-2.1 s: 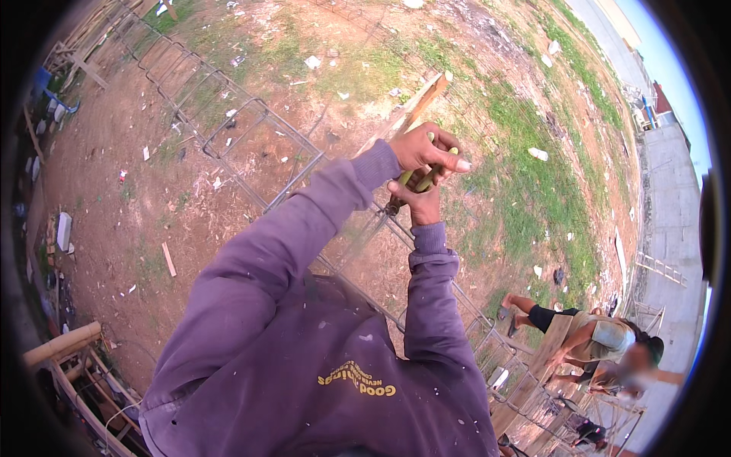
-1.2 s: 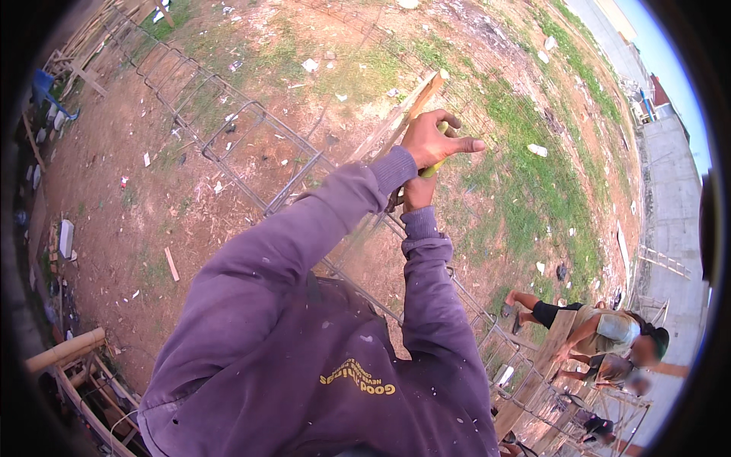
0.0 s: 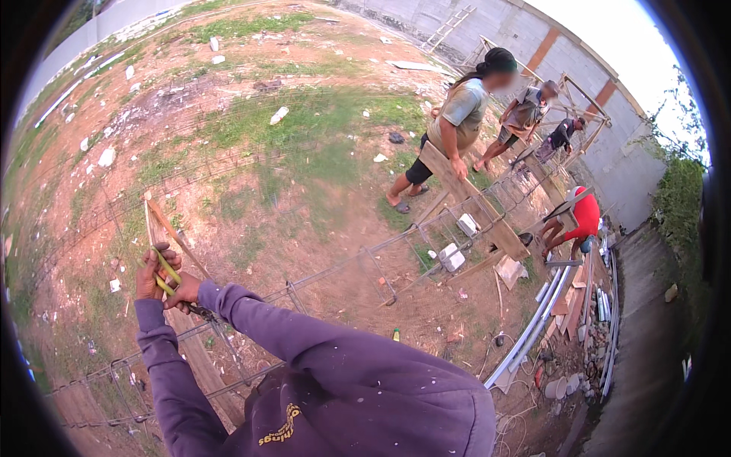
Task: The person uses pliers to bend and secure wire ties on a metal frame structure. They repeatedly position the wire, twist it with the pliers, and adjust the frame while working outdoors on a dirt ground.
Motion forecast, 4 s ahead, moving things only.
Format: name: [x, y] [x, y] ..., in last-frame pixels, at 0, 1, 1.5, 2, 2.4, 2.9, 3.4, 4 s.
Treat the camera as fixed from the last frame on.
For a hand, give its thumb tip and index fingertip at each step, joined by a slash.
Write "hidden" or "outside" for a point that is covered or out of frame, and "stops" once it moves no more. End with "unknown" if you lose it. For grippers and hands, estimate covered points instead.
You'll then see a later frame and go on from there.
pliers with yellow-green handles: [174, 288] [196, 278] [258, 292] [298, 385] [247, 391] [223, 409] stops
left hand: [155, 251]/[161, 249] [115, 241]/[140, 249] [143, 339]/[151, 314] outside outside outside outside outside
right hand: [168, 308]/[172, 300] [193, 265]/[194, 279] [250, 282]/[239, 284] [308, 386]/[299, 381] [253, 397]/[246, 384] [243, 421]/[245, 406] [263, 427]/[273, 423] unknown

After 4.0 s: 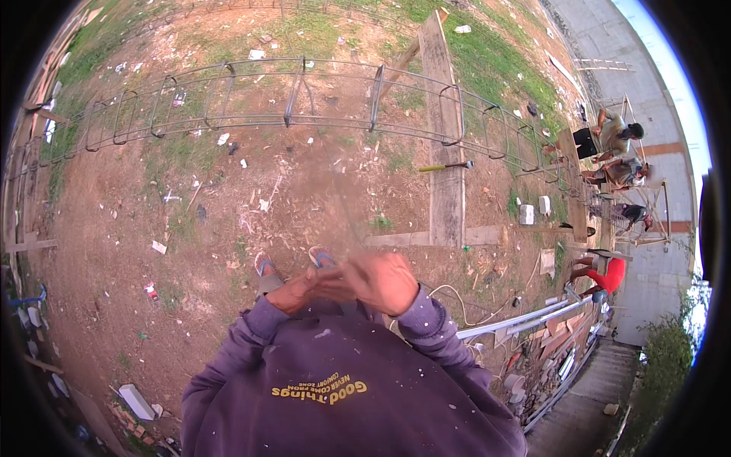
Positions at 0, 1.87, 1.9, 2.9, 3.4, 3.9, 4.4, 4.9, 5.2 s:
thin metal tie wire: hidden [189, 200] [190, 194] [100, 108] [164, 64] outside outside hidden hidden
left hand: [316, 266]/[340, 272] [181, 166]/[199, 153] [184, 164]/[202, 151] [88, 117]/[97, 99] [152, 66]/[165, 53] outside outside [422, 83]/[422, 102] [456, 124]/[428, 120]
right hand: [348, 268]/[359, 267] [206, 201]/[203, 225] [209, 199]/[205, 223] [251, 197]/[248, 201] [333, 240]/[316, 243] [406, 224]/[394, 234] [408, 198]/[394, 184] [428, 125]/[429, 126] [506, 147]/[501, 148]

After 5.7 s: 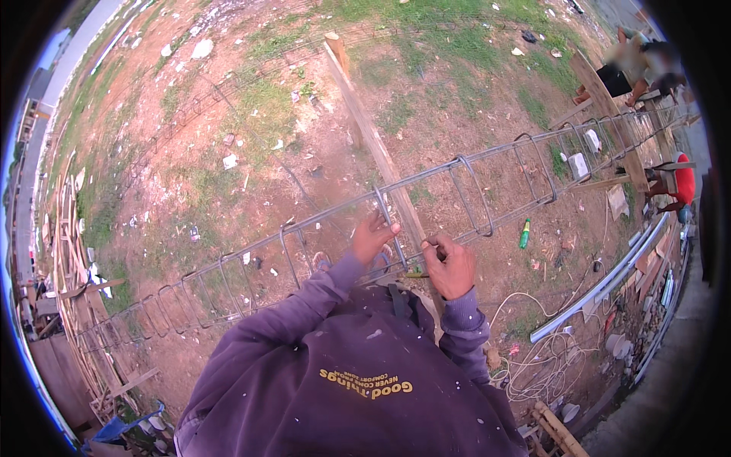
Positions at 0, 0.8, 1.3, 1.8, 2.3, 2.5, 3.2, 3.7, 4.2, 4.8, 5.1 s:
left hand: [395, 226]/[380, 210] [372, 182]/[375, 175] [373, 188]/[372, 182] [374, 190]/[372, 185] [367, 188]/[367, 185] [369, 188]/[369, 184] [374, 189]/[373, 186] [378, 187]/[374, 184] [379, 186]/[375, 179] [369, 194]/[373, 172] [370, 188]/[371, 181]
right hand: [427, 246]/[431, 247] [390, 209]/[395, 208] [383, 205]/[388, 198] [383, 176]/[390, 174] [386, 178]/[387, 171] [386, 175]/[387, 165] [387, 182]/[386, 174] [400, 215]/[396, 203] [398, 201]/[403, 203] [295, 163]/[297, 159] [422, 266]/[433, 252]

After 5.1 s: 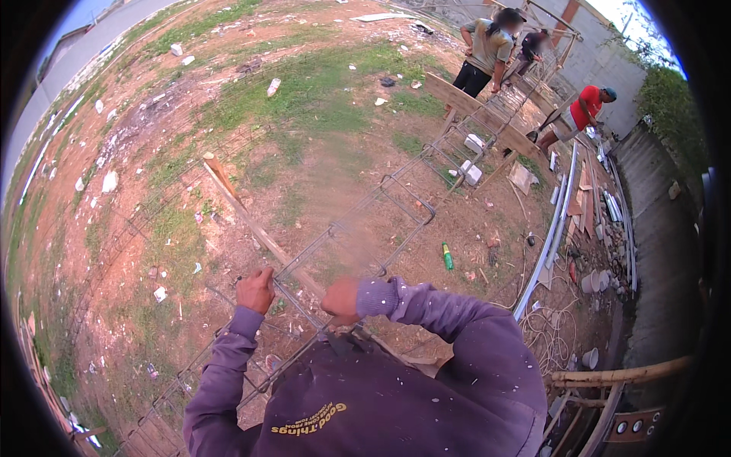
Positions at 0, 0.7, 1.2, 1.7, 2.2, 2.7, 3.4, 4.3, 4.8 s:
pliers with yellow-green handles: hidden hidden [395, 308] [365, 172] [260, 237] [244, 237] [262, 257] [252, 244] [287, 297]
thin metal tie wire: [273, 275] [267, 278] [267, 267] [262, 266] [257, 264] hidden hidden hidden hidden
left hand: [272, 278]/[270, 272] [261, 274]/[255, 276] [268, 264]/[261, 271] [257, 258]/[249, 245] [254, 265]/[253, 260] [226, 246]/[231, 246] [283, 240]/[261, 235] [280, 237]/[257, 236] [309, 266]/[286, 266]
right hand: [336, 323]/[341, 309] [347, 326]/[356, 319] [416, 294]/[411, 274] [370, 163]/[367, 144] [261, 233]/[260, 220] [243, 236]/[237, 244] [250, 285]/[245, 273] [239, 280]/[238, 246] [258, 300]/[256, 268]

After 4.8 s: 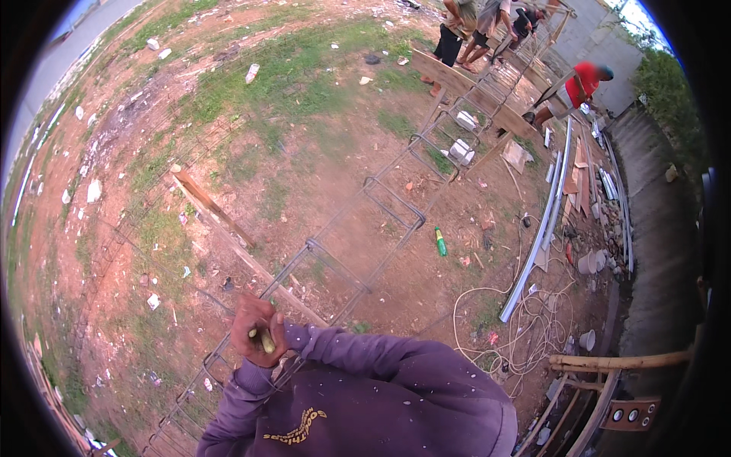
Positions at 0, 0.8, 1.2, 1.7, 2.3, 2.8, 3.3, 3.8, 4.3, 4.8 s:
pliers with yellow-green handles: [263, 338] [249, 320] [215, 286] [236, 287] [203, 236] [197, 247] [214, 259] [207, 253] [216, 271] [211, 271]
left hand: [280, 307]/[255, 312] [272, 302]/[245, 304] [219, 256]/[216, 261] [253, 265]/[240, 269] [220, 221]/[210, 227] [211, 223]/[199, 231] [222, 238]/[196, 226] [206, 235]/[190, 223] [184, 231]/[218, 252] [203, 247]/[204, 248]
right hand: [236, 334]/[231, 299] [228, 302]/[218, 286] [209, 304]/[211, 283] [229, 293]/[228, 274] [210, 277]/[216, 267] [209, 286]/[216, 267] [206, 282]/[216, 272] [205, 278]/[210, 266] [208, 304]/[215, 292] [216, 298]/[220, 274]

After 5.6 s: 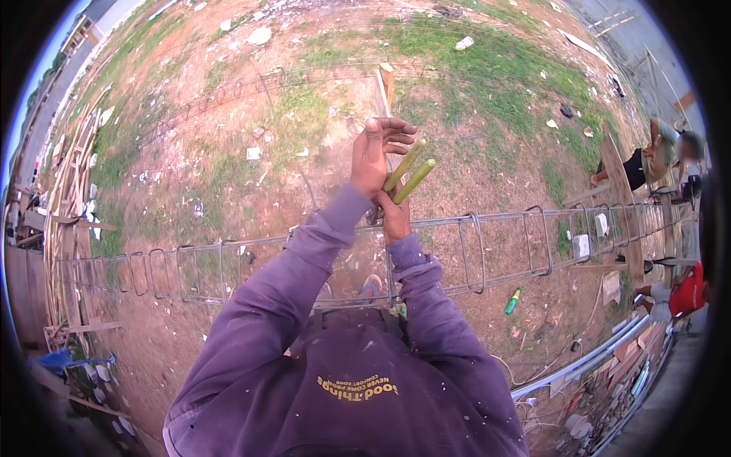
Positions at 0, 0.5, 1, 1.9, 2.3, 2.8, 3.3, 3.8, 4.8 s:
pliers with yellow-green handles: [399, 185] [411, 240] [364, 331] [364, 376] [427, 383] [427, 358] [416, 361] stops
thin metal tie wire: [358, 126] [278, 196] [261, 230] hidden hidden hidden hidden hidden hidden
left hand: [368, 116]/[398, 126] [291, 201]/[319, 229] [256, 231]/[274, 250] [203, 264]/[220, 279] [216, 283]/[232, 298] [199, 298]/[216, 310] [294, 385]/[303, 373] [338, 301]/[337, 285] [375, 310]/[383, 302]
right hand: [375, 192]/[380, 178] [442, 227]/[437, 197] [379, 326]/[377, 297] [377, 377]/[371, 367] [424, 379]/[424, 375] [448, 346]/[452, 346] [332, 334]/[322, 323] [385, 330]/[383, 328] [384, 320]/[383, 311]

